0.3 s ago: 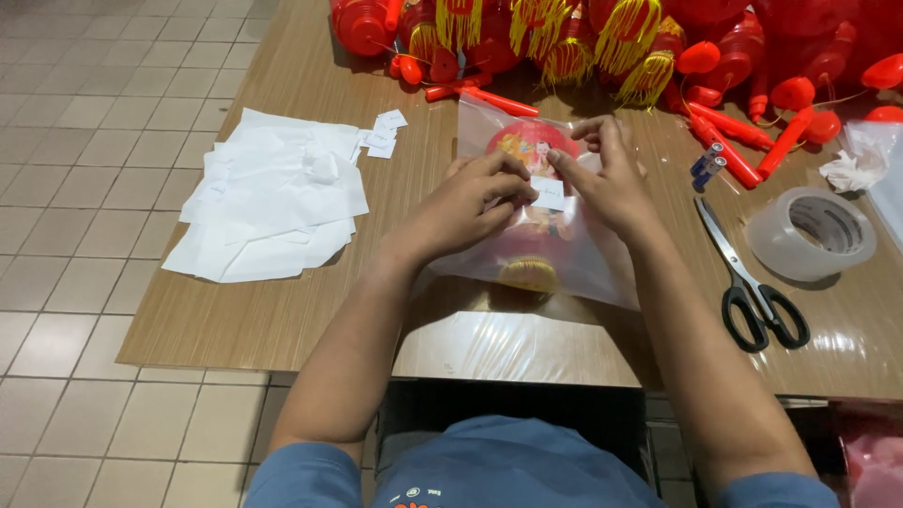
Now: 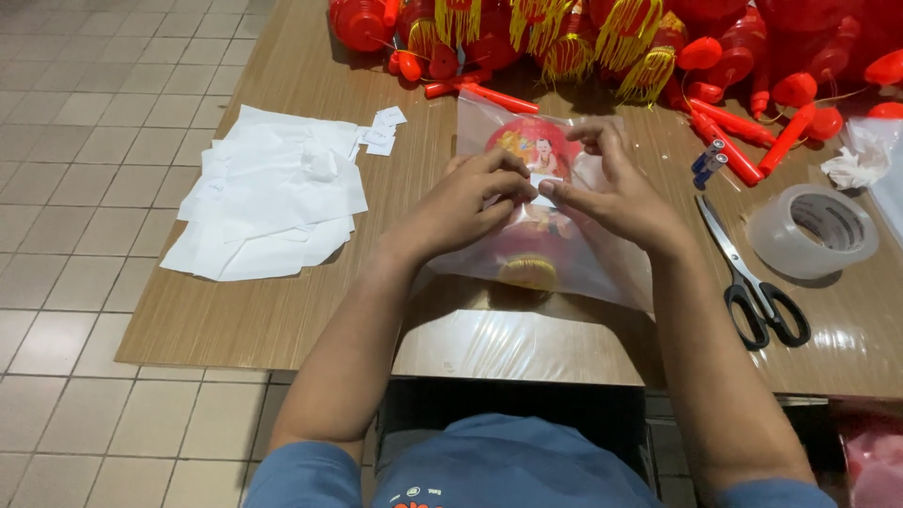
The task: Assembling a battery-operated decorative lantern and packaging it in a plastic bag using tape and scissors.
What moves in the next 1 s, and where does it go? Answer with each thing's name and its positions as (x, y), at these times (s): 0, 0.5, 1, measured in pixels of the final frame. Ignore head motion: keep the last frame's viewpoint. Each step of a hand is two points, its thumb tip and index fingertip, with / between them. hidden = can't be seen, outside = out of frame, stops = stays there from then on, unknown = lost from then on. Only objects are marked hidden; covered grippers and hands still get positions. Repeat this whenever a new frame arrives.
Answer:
left hand: (512, 206)/(521, 209) (497, 164)/(504, 117) (495, 171)/(493, 193)
right hand: (539, 188)/(566, 136) (633, 248)/(662, 201) (619, 296)/(613, 303)

